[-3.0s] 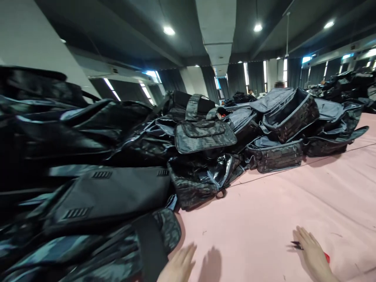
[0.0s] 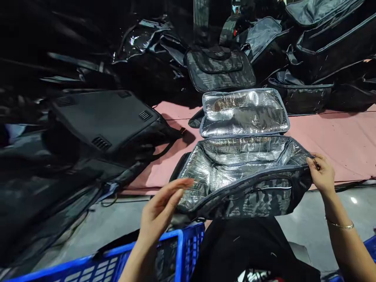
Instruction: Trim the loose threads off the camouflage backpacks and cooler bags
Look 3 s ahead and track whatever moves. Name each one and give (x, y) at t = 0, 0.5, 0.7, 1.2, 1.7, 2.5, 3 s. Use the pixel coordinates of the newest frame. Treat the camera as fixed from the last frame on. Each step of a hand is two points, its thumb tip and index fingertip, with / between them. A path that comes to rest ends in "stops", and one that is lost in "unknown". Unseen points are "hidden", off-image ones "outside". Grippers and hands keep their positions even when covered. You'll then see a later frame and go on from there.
camouflage cooler bag with foil lining: (244, 164) (237, 164) (230, 161) (231, 159) (243, 167) (256, 167) (253, 170)
red-handled thread snips: (317, 164) hidden hidden hidden hidden (222, 181) (233, 234)
left hand: (185, 194)/(192, 183) (184, 181)/(180, 188) unknown
right hand: (308, 159)/(308, 165) (304, 157)/(304, 166) (304, 155)/(306, 166) (309, 161)/(305, 166) (308, 165)/(305, 167) (220, 180)/(214, 178) (218, 218)/(218, 217)

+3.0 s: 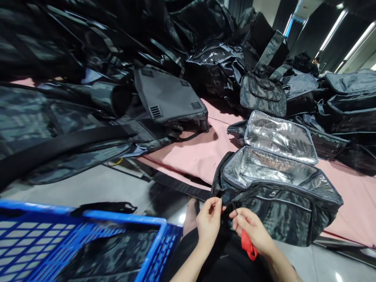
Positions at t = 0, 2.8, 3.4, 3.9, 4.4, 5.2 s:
camouflage cooler bag with foil lining: (277, 184) (245, 200) (251, 196) (244, 194) (243, 194) (237, 190)
red-handled thread snips: (246, 237) hidden (295, 244) (265, 233) (264, 229) (259, 235)
left hand: (220, 201)/(220, 203) (215, 253)/(221, 234) (257, 241)/(252, 252) (258, 236)/(251, 237) (258, 236)/(251, 235) unknown
right hand: (237, 216)/(232, 217) (312, 280)/(303, 278) (302, 247)/(291, 239) (265, 237)/(263, 229) (262, 232)/(261, 228) (259, 238)/(256, 234)

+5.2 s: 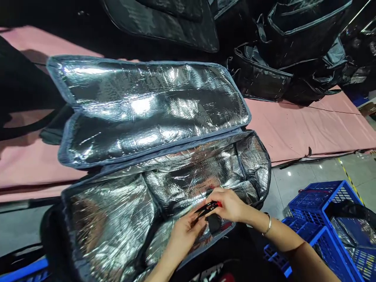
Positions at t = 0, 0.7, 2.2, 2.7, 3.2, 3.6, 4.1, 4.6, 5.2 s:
camouflage cooler bag with foil lining: (164, 176) (186, 175) (182, 176) (181, 175) (182, 174) (173, 177) (173, 177) (166, 175) (166, 175)
red-handled thread snips: (210, 208) (208, 193) (216, 191) (206, 210) (220, 197) (218, 157) (214, 166) (214, 165) (218, 164)
right hand: (210, 210)/(205, 209) (210, 196)/(208, 191) (207, 196)/(206, 201) (206, 207)/(208, 211) (210, 191)/(206, 190) (201, 145)/(202, 159) (205, 149)/(205, 164) (212, 169)/(211, 162) (212, 167)/(215, 163)

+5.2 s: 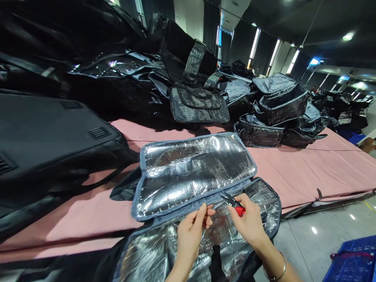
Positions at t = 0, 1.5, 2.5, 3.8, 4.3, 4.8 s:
red-handled thread snips: (235, 205) (226, 212) (226, 211) (232, 178) (229, 181) (229, 181)
left hand: (208, 206)/(212, 208) (208, 206)/(213, 208) (209, 205)/(213, 209) (209, 186)/(205, 194) stops
right hand: (230, 208)/(233, 205) (224, 215)/(222, 216) (224, 212)/(223, 213) (233, 178)/(231, 176) (232, 180)/(230, 179) (229, 181)/(228, 180)

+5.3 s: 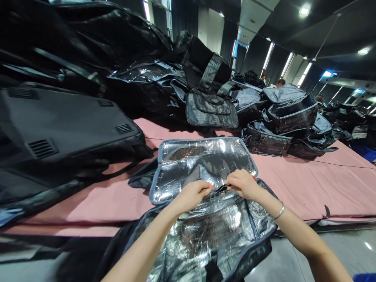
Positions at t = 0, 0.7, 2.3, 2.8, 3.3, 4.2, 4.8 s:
camouflage cooler bag with foil lining: (204, 215) (207, 215) (197, 219) (206, 233) (207, 232) (218, 212) (212, 211)
red-handled thread snips: (224, 187) (224, 191) (293, 235) (295, 251) (290, 241) (238, 191) (222, 181)
right hand: (228, 186)/(224, 185) (219, 194)/(217, 190) (279, 223)/(275, 205) (278, 258)/(270, 236) (276, 243)/(269, 224) (242, 191)/(231, 189) (224, 185)/(216, 187)

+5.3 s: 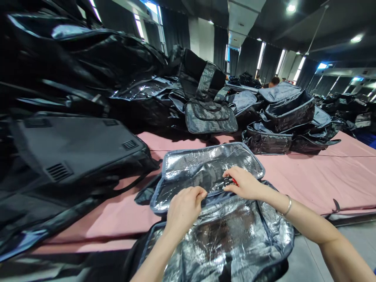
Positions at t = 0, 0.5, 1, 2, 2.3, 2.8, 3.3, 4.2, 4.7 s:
camouflage cooler bag with foil lining: (217, 215) (217, 216) (218, 217) (218, 217) (217, 215) (220, 212) (217, 212) (218, 210) (219, 205)
red-handled thread snips: (231, 181) (236, 182) (235, 182) (236, 183) (236, 186) (234, 193) (224, 204) (235, 194) (238, 196)
left hand: (201, 193)/(204, 199) (200, 193)/(203, 200) (202, 191)/(204, 198) (205, 191)/(205, 198) (205, 195)/(207, 196) (192, 205)/(205, 202) (195, 207)/(206, 203) (198, 206)/(207, 203) (215, 191)/(217, 191)
right hand: (225, 189)/(223, 179) (225, 186)/(225, 187) (224, 185)/(225, 188) (226, 188)/(226, 189) (228, 190)/(221, 189) (235, 198)/(229, 188) (222, 206)/(223, 199) (231, 195)/(233, 192) (237, 199)/(238, 195)

